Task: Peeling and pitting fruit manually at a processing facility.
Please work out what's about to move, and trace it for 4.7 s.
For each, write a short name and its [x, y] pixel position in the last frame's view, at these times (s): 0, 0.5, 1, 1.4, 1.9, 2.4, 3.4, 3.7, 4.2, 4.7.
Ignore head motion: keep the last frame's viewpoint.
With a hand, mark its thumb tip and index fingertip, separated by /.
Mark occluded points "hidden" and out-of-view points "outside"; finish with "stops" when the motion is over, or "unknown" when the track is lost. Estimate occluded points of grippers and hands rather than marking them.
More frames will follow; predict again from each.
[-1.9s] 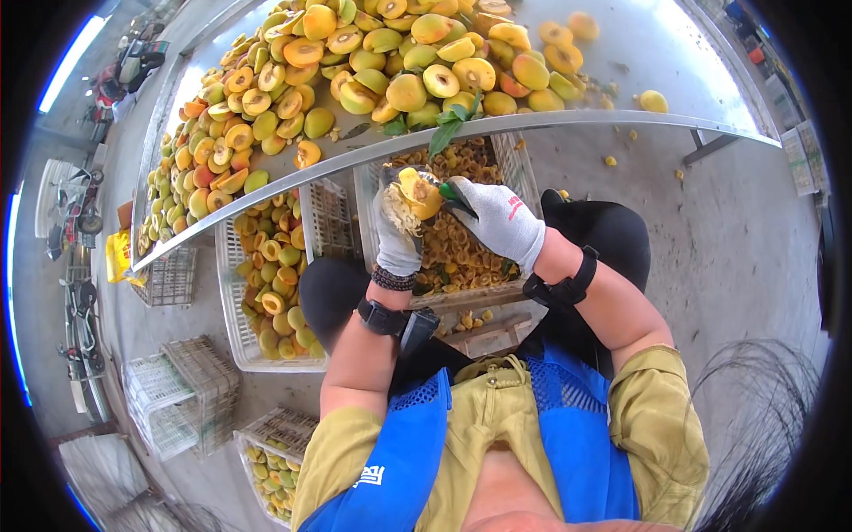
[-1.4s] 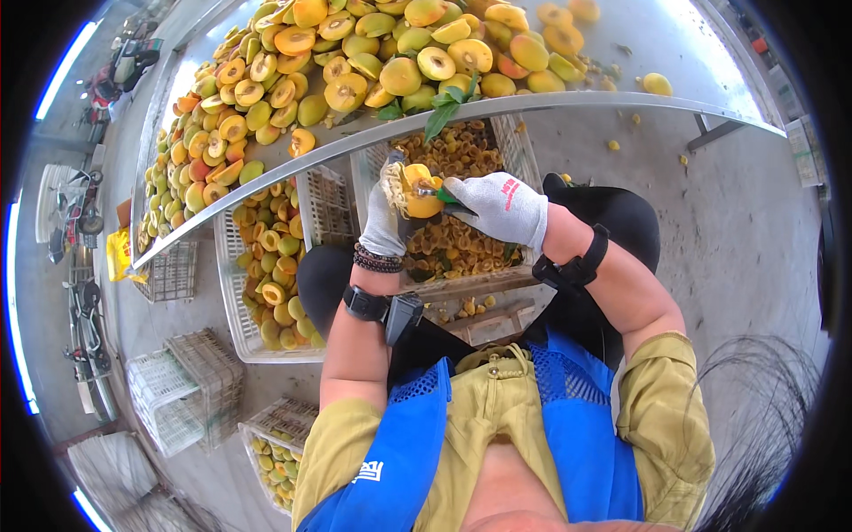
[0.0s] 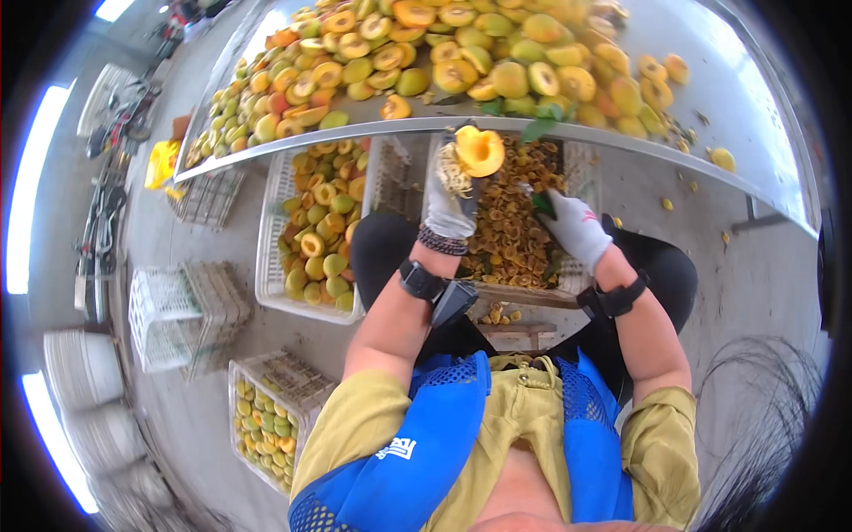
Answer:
green-handled pitting tool: [541, 202] [549, 250] [534, 254] [519, 253] [511, 168] [506, 166] [500, 182] [511, 173] [509, 175] [496, 178]
yellow peach half: hidden hidden hidden hidden [394, 111] [472, 160] [477, 174] [472, 167] [481, 165] [476, 158]
left hand: [445, 149]/[462, 132] [315, 214]/[316, 215] [290, 148]/[274, 149] [379, 88]/[350, 80] [353, 98]/[408, 96] [445, 151]/[469, 143] [456, 154]/[487, 163] [451, 151]/[471, 149] [456, 154]/[474, 146] [461, 153]/[473, 141]
right hand: [544, 219]/[552, 208] [557, 262]/[561, 250] [541, 269]/[549, 258] [530, 272]/[535, 260] [516, 189]/[522, 175] [514, 194]/[519, 175] [505, 207]/[514, 190] [513, 208]/[521, 191] [515, 203]/[527, 189] [494, 199]/[498, 190]

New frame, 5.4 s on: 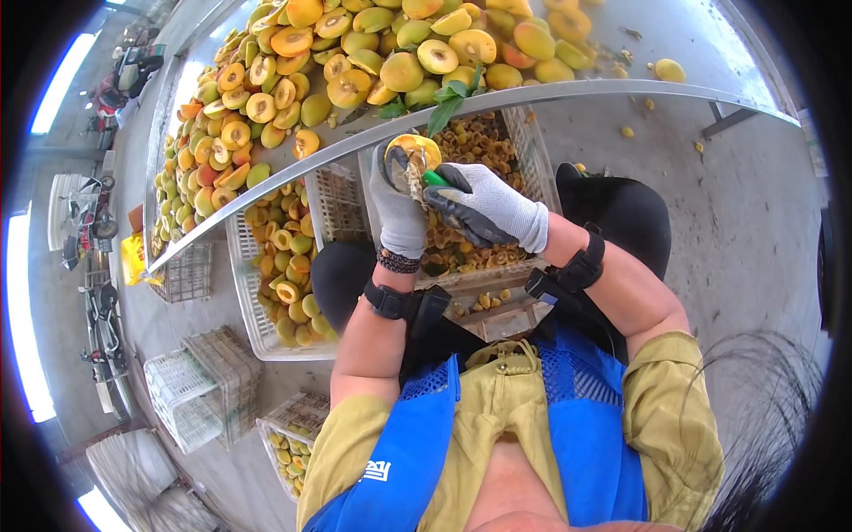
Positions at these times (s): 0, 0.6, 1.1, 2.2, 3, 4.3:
green-handled pitting tool: [431, 177] [446, 169] [494, 197] [470, 212] [450, 120] [451, 180]
yellow peach half: [414, 154] [431, 159] hidden hidden hidden hidden
yellow peach half: [262, 106] [262, 106] [262, 106] [265, 113] [421, 151] [427, 169]
left hand: [410, 157]/[411, 144] [394, 163]/[418, 146] [275, 259]/[274, 259] [297, 115]/[293, 119] [403, 146]/[414, 130] [398, 149]/[423, 147]
right hand: [432, 203]/[436, 202] [462, 193]/[454, 157] [507, 213]/[506, 195] [484, 233]/[491, 214] [452, 151]/[458, 127] [463, 202]/[464, 181]

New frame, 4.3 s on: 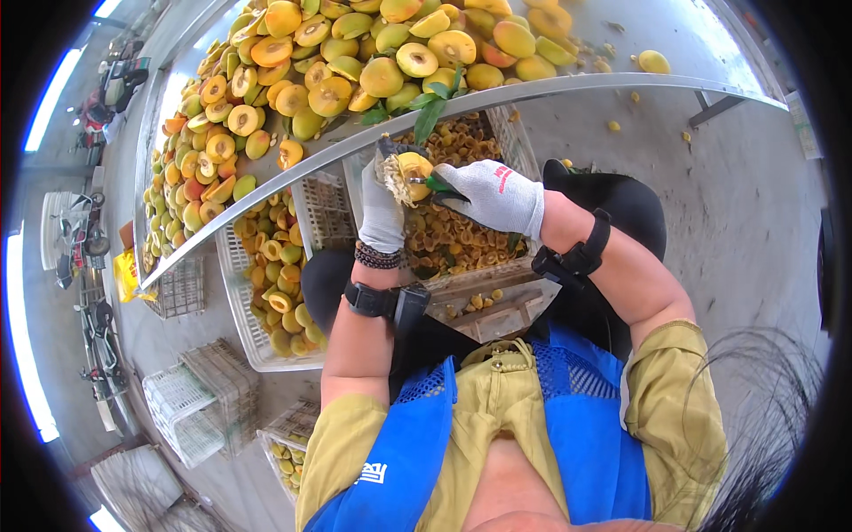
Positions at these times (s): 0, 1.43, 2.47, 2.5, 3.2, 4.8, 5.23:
green-handled pitting tool: [438, 184] [402, 171] [443, 154] [448, 145] [422, 159] [433, 168] [441, 165]
yellow peach half: [413, 174] [310, 153] hidden hidden hidden hidden hidden
yellow-green peach half: hidden hidden [340, 71] [331, 74] [389, 159] [417, 193] [374, 182]
left hand: [384, 155]/[409, 152] [294, 151]/[306, 144] [356, 82]/[343, 67] [345, 74]/[335, 66] [357, 164]/[379, 140] [433, 208]/[419, 176] [388, 195]/[383, 175]
right hand: [451, 205]/[451, 184] [407, 197]/[414, 203] [453, 178]/[463, 165] [456, 169]/[467, 157] [441, 183]/[439, 164] [437, 202]/[444, 208] [452, 183]/[459, 165]

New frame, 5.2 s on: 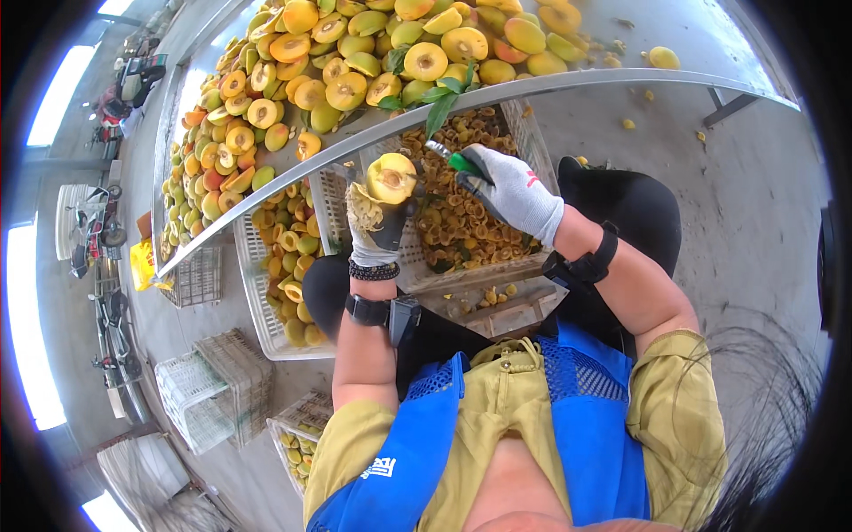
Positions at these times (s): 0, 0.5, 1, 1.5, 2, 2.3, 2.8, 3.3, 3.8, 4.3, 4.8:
green-handled pitting tool: [457, 161] [437, 171] [445, 184] [460, 196] [458, 185] [451, 183] [439, 188] [438, 191] [462, 205] [481, 231] [463, 245]
yellow-green peach half: [391, 177] [417, 183] [421, 192] [433, 196] [434, 184] [431, 176] [421, 174] [423, 175] [386, 168] [254, 214] hidden
left hand: [404, 190]/[400, 171] [389, 177]/[414, 166] [391, 183]/[421, 175] [404, 177]/[437, 177] [405, 171]/[438, 174] [413, 166]/[425, 162] [408, 171]/[414, 165] [401, 168]/[415, 162] [361, 176]/[392, 164] [239, 228]/[237, 210] [361, 103]/[332, 83]
right hand: [467, 179]/[473, 162] [456, 194]/[453, 171] [459, 207]/[461, 188] [473, 221]/[468, 196] [470, 207]/[476, 187] [464, 210]/[465, 186] [444, 214]/[449, 196] [439, 218]/[444, 206] [470, 218]/[474, 210] [503, 237]/[501, 233] [488, 252]/[488, 244]

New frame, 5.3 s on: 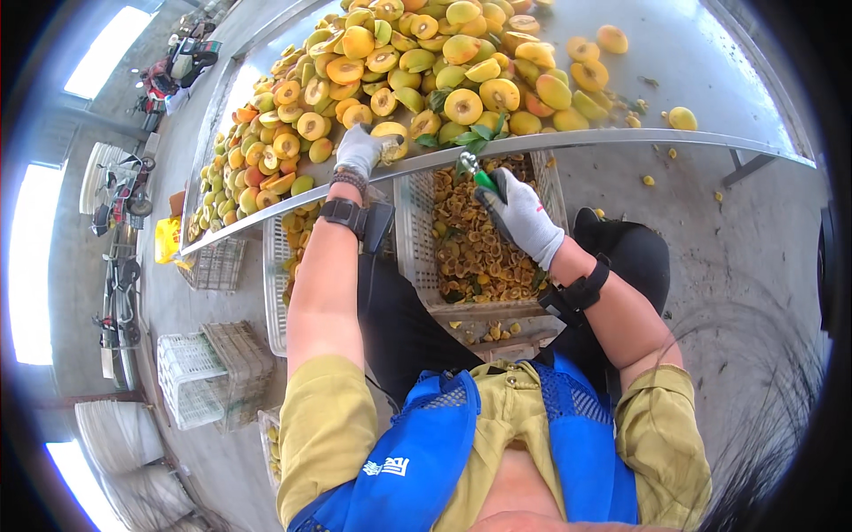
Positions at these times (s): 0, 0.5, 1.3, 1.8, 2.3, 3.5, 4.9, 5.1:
green-handled pitting tool: [483, 178] [466, 183] [480, 207] [470, 215] [468, 222] [466, 227] [459, 224] [464, 230]
large yellow peach half: [389, 140] [417, 189] [451, 199] [451, 207] [452, 211] [463, 215] [457, 208] [458, 215]
left hand: [399, 143]/[376, 136] [419, 189]/[424, 167] [446, 195]/[444, 184] [420, 200]/[439, 192] [414, 206]/[440, 200] [429, 200]/[446, 203] stops
right hand: [482, 200]/[495, 193] [476, 205]/[481, 184] [487, 234]/[493, 211] [482, 243]/[487, 221] [482, 251]/[480, 223] [481, 257]/[484, 237] [468, 255]/[472, 235] [472, 255]/[474, 237]

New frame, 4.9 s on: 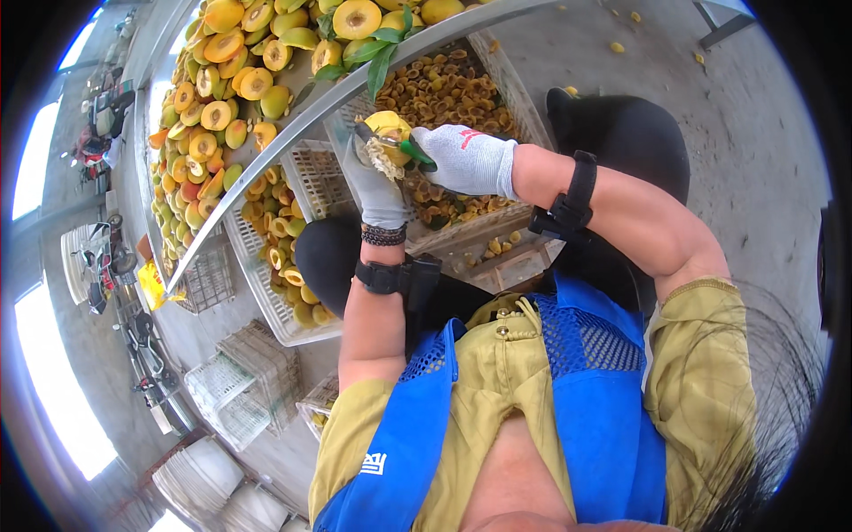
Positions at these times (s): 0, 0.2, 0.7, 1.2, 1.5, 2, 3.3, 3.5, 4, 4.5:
green-handled pitting tool: [411, 148] [419, 152] [405, 149] [410, 148] [409, 149] [406, 161] [482, 160] [469, 183] [473, 191] [440, 122]
large yellow peach half: [387, 137] [395, 143] [383, 134] [388, 137] [390, 126] [391, 139] [309, 152] [252, 254] hidden hidden
left hand: [361, 133]/[381, 125] [369, 132]/[387, 127] [373, 135]/[369, 130] [359, 131]/[380, 123] [374, 126]/[376, 117] [375, 137]/[383, 131] [290, 178]/[294, 160] [251, 230]/[253, 219] [273, 87]/[260, 86] [281, 82]/[279, 77]
right hand: [432, 176]/[429, 154] [437, 175]/[433, 155] [425, 170]/[425, 151] [423, 178]/[425, 163] [413, 180]/[420, 168] [407, 189]/[414, 188] [495, 171]/[503, 160] [490, 188]/[495, 175] [489, 202]/[495, 191] [456, 146]/[456, 130]

